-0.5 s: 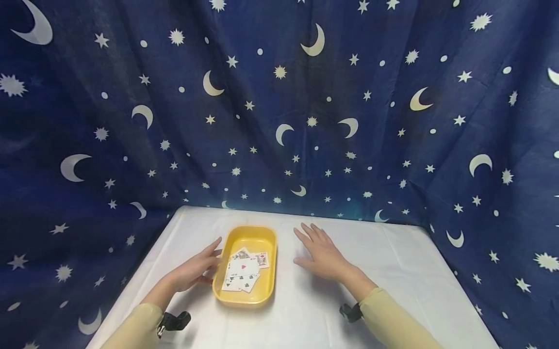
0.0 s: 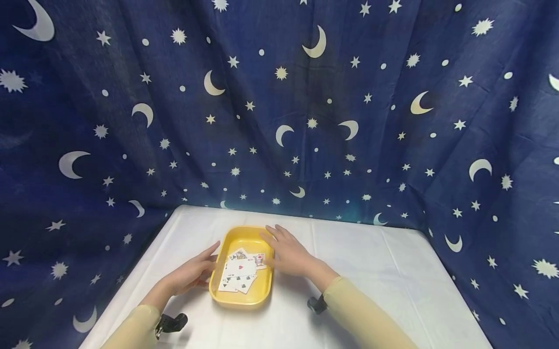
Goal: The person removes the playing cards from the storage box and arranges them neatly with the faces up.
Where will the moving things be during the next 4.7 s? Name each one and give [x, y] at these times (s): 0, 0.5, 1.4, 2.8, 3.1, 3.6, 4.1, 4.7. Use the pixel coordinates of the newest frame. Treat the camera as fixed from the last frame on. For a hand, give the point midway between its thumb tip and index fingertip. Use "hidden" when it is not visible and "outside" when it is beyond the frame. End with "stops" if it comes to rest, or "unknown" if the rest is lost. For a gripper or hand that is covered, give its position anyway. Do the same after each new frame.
right hand: [263, 248] [250, 257] [243, 271] [247, 272] stops

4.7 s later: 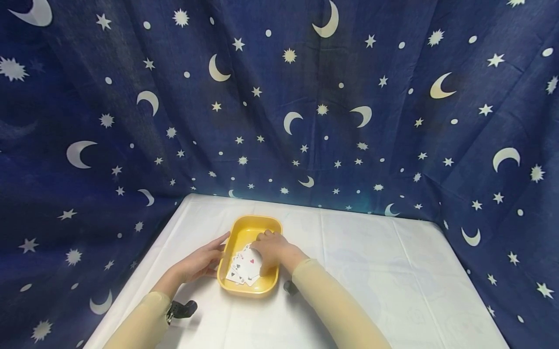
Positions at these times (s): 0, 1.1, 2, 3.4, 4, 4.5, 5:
ace of hearts card: [252, 261] [267, 243] [313, 235] [310, 249] stops
right hand: [257, 263] [272, 246] [318, 238] [316, 251] [316, 251] [316, 248] [285, 236]

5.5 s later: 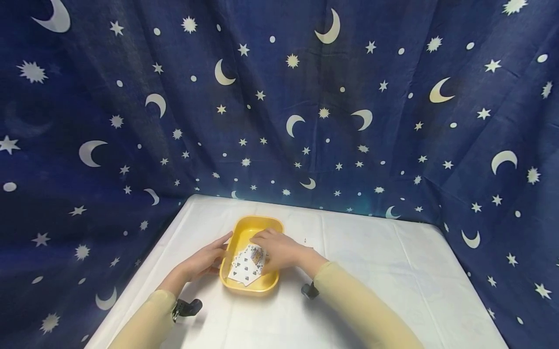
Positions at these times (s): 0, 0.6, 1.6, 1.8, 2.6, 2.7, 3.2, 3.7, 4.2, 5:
five of clubs card: [247, 269] [246, 269] [246, 269] [246, 269] [246, 269] [246, 269] [250, 256] [280, 236] [321, 234] [338, 248]
right hand: [257, 257] [251, 268] [250, 269] [250, 269] [250, 269] [251, 269] [254, 258] [284, 236] [326, 235] [343, 251]

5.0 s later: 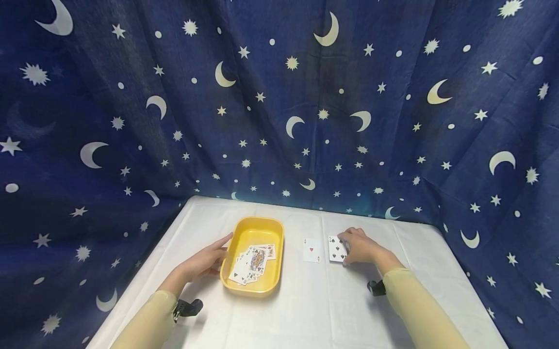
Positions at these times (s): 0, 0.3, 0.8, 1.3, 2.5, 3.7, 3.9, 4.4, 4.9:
right hand: [343, 251] [343, 254] [344, 257] [344, 257] [344, 257] [301, 237] [283, 242] [264, 263] [263, 268]

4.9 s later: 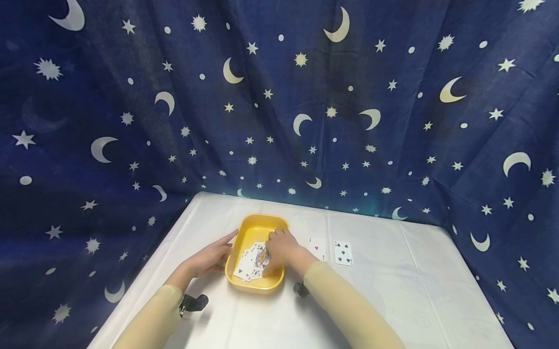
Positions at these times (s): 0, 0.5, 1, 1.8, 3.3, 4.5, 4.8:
queen of clubs card: [261, 257] [262, 256] [263, 256] [263, 256] [344, 236] [372, 256] [373, 257]
right hand: [267, 265] [267, 263] [268, 263] [265, 261] [348, 239] [378, 259] [379, 260]

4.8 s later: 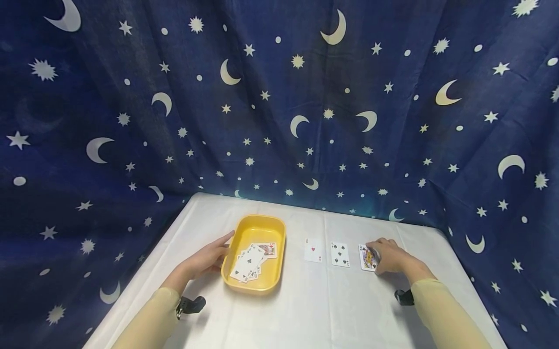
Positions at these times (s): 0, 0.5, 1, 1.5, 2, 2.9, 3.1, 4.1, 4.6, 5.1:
right hand: [375, 261] [376, 263] [374, 263] [374, 262] [352, 238] [260, 256] [255, 265] stops

